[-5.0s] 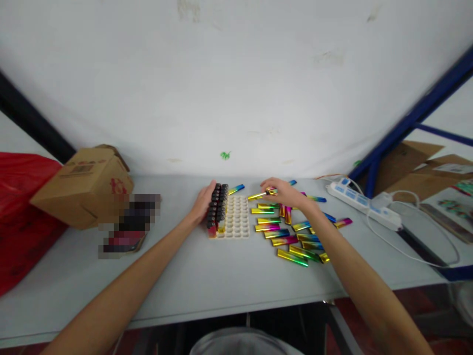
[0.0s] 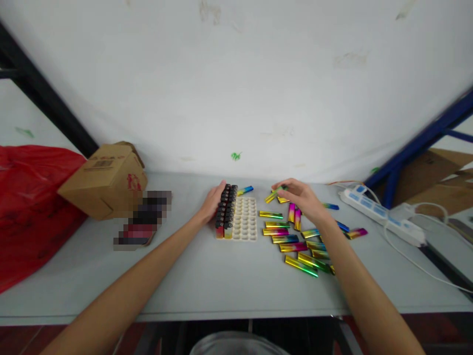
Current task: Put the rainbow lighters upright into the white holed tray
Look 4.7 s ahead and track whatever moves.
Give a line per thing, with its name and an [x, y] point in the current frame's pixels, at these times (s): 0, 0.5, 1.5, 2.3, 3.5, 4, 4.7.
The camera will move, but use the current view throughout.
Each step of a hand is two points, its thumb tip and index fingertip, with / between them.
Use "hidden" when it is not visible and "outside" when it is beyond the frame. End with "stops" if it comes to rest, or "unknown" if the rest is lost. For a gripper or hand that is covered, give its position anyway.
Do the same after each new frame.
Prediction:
green-gold rainbow lighter: [276, 193] [256, 202] [263, 207] [256, 204] [241, 192] stops
green-gold rainbow lighter: [271, 215] [271, 215] [271, 215] [271, 215] [271, 215] [275, 209] [265, 204]
left hand: [228, 181]/[229, 196] [228, 182]/[229, 196] [229, 182]/[231, 193] [235, 189]/[235, 191] stops
right hand: [278, 192]/[276, 190] [249, 202]/[249, 207] [252, 202]/[262, 215] [252, 199]/[252, 209] [276, 207]/[275, 207] [279, 208]/[278, 204] [253, 201]/[260, 211]

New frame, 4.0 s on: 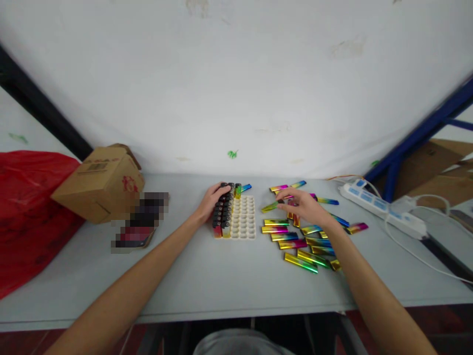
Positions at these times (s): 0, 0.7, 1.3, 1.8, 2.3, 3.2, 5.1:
green-gold rainbow lighter: [273, 206] [262, 202] [263, 205] [261, 206] [261, 204] [239, 195] [237, 195]
green-gold rainbow lighter: [276, 222] hidden hidden hidden hidden hidden [258, 190]
right hand: [277, 205]/[276, 201] [250, 199]/[257, 209] [253, 202]/[261, 212] [251, 202]/[260, 214] [251, 202]/[258, 212] [240, 196]/[241, 198] [248, 188]/[253, 196]

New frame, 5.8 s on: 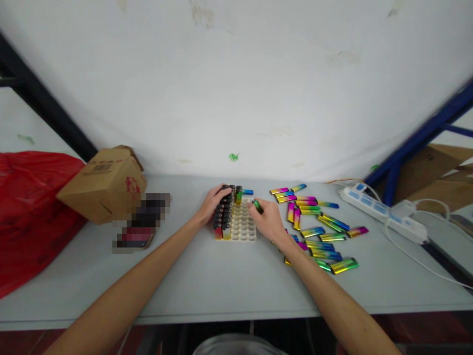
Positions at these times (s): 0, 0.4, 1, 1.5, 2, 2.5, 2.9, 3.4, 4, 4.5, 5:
green-gold rainbow lighter: [258, 206] [258, 206] [256, 206] [246, 208] [240, 199] stops
green-gold rainbow lighter: [344, 265] [344, 265] [344, 265] [344, 265] [344, 265] [344, 265] [344, 265] [344, 265] [344, 265] [344, 265] [326, 241]
green-gold rainbow lighter: [298, 263] [298, 263] [298, 263] [298, 263] [298, 263] [298, 263] [298, 263] [298, 263] [294, 247] stops
pile of rainbow lighters: [313, 227] [313, 227] [313, 227] [313, 227] [313, 227] [313, 227] [313, 227] [313, 227] [309, 223] [300, 216] [300, 216]
right hand: [249, 204]/[257, 216] [246, 202]/[257, 216] [247, 203]/[250, 209] [246, 201]/[245, 205] [241, 202]/[242, 202] [285, 187]/[284, 194] [321, 220]/[318, 219] [325, 235]/[319, 231] [292, 252]/[288, 227] [325, 229]/[319, 221] [329, 243]/[326, 237]

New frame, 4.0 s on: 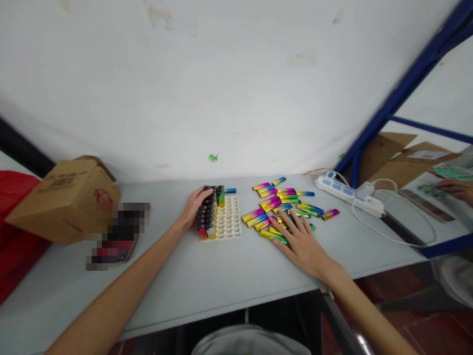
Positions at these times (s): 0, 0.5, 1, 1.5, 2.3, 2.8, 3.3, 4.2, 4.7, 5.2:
green-gold rainbow lighter: [318, 246] [318, 246] [302, 227] [267, 185] [243, 203] [242, 204] [237, 203] [219, 203] stops
green-gold rainbow lighter: [288, 246] [288, 246] [288, 246] [288, 246] [288, 246] [288, 246] [288, 246] [288, 246] [288, 246] [276, 223]
pile of rainbow lighters: [279, 212] [268, 205] stops
right hand: [276, 242]/[270, 220] [303, 216]/[298, 210] [307, 229]/[305, 224] [270, 176]/[266, 182] [235, 203]/[244, 212] [234, 204]/[244, 213] [231, 203]/[232, 208] [234, 201]/[237, 201] [293, 223]/[289, 221] [288, 226]/[286, 222]

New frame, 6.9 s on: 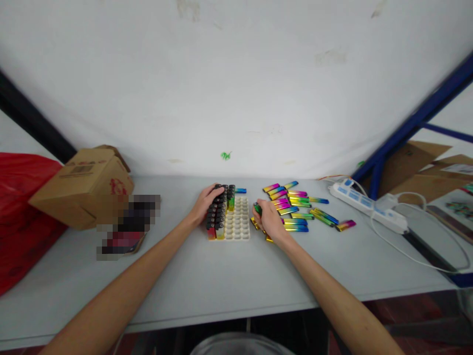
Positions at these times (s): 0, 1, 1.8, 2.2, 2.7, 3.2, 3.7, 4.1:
green-gold rainbow lighter: [279, 241] [279, 241] [279, 241] [284, 238] [265, 191] [254, 213] stops

